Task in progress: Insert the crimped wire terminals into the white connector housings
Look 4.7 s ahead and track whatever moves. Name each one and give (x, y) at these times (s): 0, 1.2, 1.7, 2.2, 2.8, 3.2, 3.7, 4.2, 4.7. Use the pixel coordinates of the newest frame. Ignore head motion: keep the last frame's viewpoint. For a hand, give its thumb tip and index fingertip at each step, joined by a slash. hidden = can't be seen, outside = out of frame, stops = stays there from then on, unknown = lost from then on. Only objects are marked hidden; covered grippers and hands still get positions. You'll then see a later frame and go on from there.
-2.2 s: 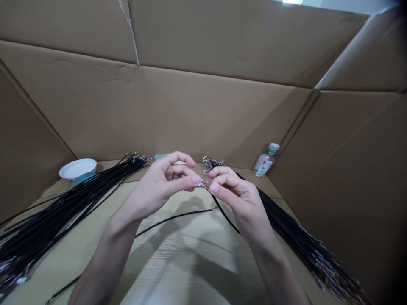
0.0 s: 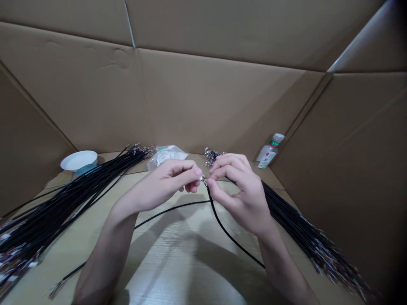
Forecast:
black cable with crimped wires: (234, 241) (252, 248) (250, 247) (217, 198) (255, 246) (212, 191) (212, 184) (238, 238) (222, 182)
white connector housing: (202, 178) (207, 191) (208, 190) (209, 186) (207, 184) (211, 185) (208, 182) (208, 178) (218, 180)
left hand: (205, 170)/(197, 191) (214, 183)/(201, 199) (215, 184)/(199, 196) (213, 182)/(194, 197) (210, 178)/(198, 195) (216, 181)/(202, 198) (212, 176)/(202, 193) (212, 169)/(206, 187) (222, 175)/(216, 190)
right hand: (211, 179)/(212, 186) (223, 193)/(220, 204) (221, 193)/(222, 205) (214, 189)/(214, 198) (212, 186)/(213, 196) (214, 189)/(215, 199) (216, 185)/(212, 191) (222, 180)/(234, 171) (231, 181)/(244, 195)

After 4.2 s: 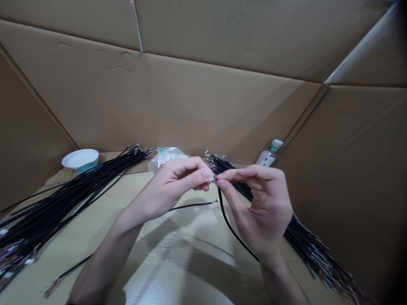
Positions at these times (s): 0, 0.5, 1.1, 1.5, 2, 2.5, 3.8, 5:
black cable with crimped wires: (238, 237) (223, 183) (220, 180) (244, 235) (242, 245) (249, 234) (323, 301) (300, 248)
white connector housing: (211, 179) (219, 181) (216, 177) (214, 167) (222, 158) (215, 159) (214, 158) (311, 149)
black cable with white connector: (174, 208) (174, 208) (174, 208) (174, 208) (174, 208) (174, 208) hidden (218, 225)
left hand: (214, 171)/(208, 188) (223, 177)/(217, 191) (219, 174)/(213, 190) (213, 163)/(213, 182) (217, 166)/(217, 177) (212, 158)/(211, 175) unknown
right hand: (223, 181)/(236, 173) (231, 183)/(244, 196) (227, 179)/(239, 188) (215, 176)/(215, 178) (225, 164)/(224, 167) (220, 173)/(213, 180) (226, 170)/(221, 175) (271, 174)/(262, 184)

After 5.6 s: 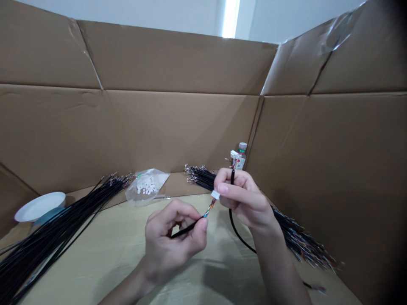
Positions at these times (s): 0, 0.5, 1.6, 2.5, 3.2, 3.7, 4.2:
black cable with crimped wires: (243, 241) (237, 246) (254, 251) (207, 214) (263, 268) (205, 227) (262, 264)
white connector housing: (235, 155) (217, 163) (174, 184) (175, 202) (180, 194) (183, 194) (183, 192)
black cable with white connector: (182, 231) (97, 249) stops
left hand: (203, 218)/(198, 225) (192, 193)/(193, 190) (174, 194)/(168, 198) (175, 200)/(184, 199) (179, 189)/(177, 175) (181, 189)/(176, 173) (184, 187)/(171, 168)
right hand: (215, 187)/(222, 196) (219, 178)/(212, 206) (179, 200)/(178, 218) (188, 188)/(192, 199) (187, 193)/(189, 202) (192, 195)/(191, 204) (190, 191)/(189, 201)

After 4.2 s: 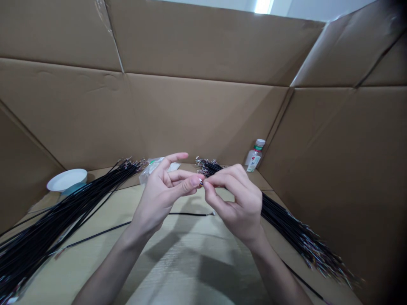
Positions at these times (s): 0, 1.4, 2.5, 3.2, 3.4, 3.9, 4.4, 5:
black cable with crimped wires: (286, 265) (236, 224) (234, 240) (236, 247) (236, 247) (235, 241) (236, 242) (267, 238)
white connector housing: (200, 181) (193, 173) (193, 172) (195, 169) (195, 170) (195, 170) (195, 169) hidden
left hand: (203, 177)/(189, 156) (193, 167)/(182, 159) (198, 175)/(197, 170) (192, 176)/(194, 174) (190, 175)/(195, 177) stops
right hand: (208, 181)/(207, 191) (195, 187)/(199, 182) (196, 185)/(202, 179) (197, 180)/(201, 179) (196, 181)/(200, 180) (193, 185)/(198, 179) (193, 184)/(198, 179) (200, 181)/(195, 187)

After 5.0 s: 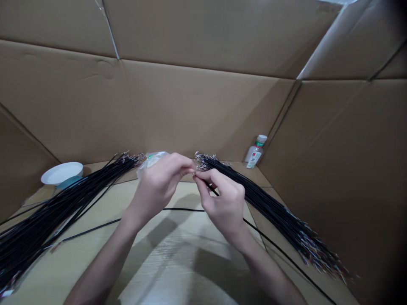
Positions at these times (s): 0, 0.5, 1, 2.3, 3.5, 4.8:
black cable with crimped wires: (267, 238) (261, 227) (261, 226) (219, 298) outside (228, 277)
white connector housing: hidden hidden hidden (128, 279) (142, 281) (147, 265)
left hand: (189, 169)/(194, 172) (184, 171)/(183, 179) (190, 166)/(194, 170) (123, 282)/(100, 232) (149, 281)/(153, 291) (153, 259)/(153, 266)
right hand: (199, 178)/(194, 183) (187, 185)/(180, 188) (189, 178)/(183, 181) (150, 275)/(137, 291) (155, 285)/(144, 303) (158, 270)/(152, 280)

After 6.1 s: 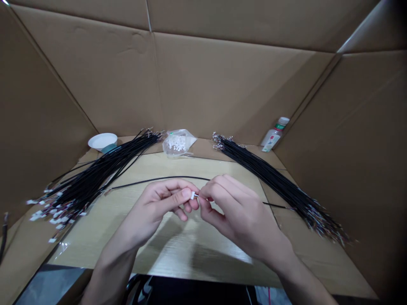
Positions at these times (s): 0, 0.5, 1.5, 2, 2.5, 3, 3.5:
black cable with crimped wires: (267, 204) (265, 205) (254, 210) (254, 209) (255, 210) (257, 209) (253, 201)
white connector housing: (193, 195) (194, 198) (194, 204) (197, 207) (198, 209) (199, 198) (180, 190)
left hand: (197, 192)/(200, 202) (199, 195)/(200, 204) (195, 200)/(195, 206) (197, 202)/(195, 213) (198, 205)/(197, 215) (199, 195)/(200, 202) (176, 182)/(172, 189)
right hand: (202, 200)/(202, 207) (203, 203)/(201, 210) (196, 209)/(197, 213) (197, 207)/(201, 217) (197, 209)/(200, 217) (203, 199)/(202, 207) (198, 196)/(196, 196)

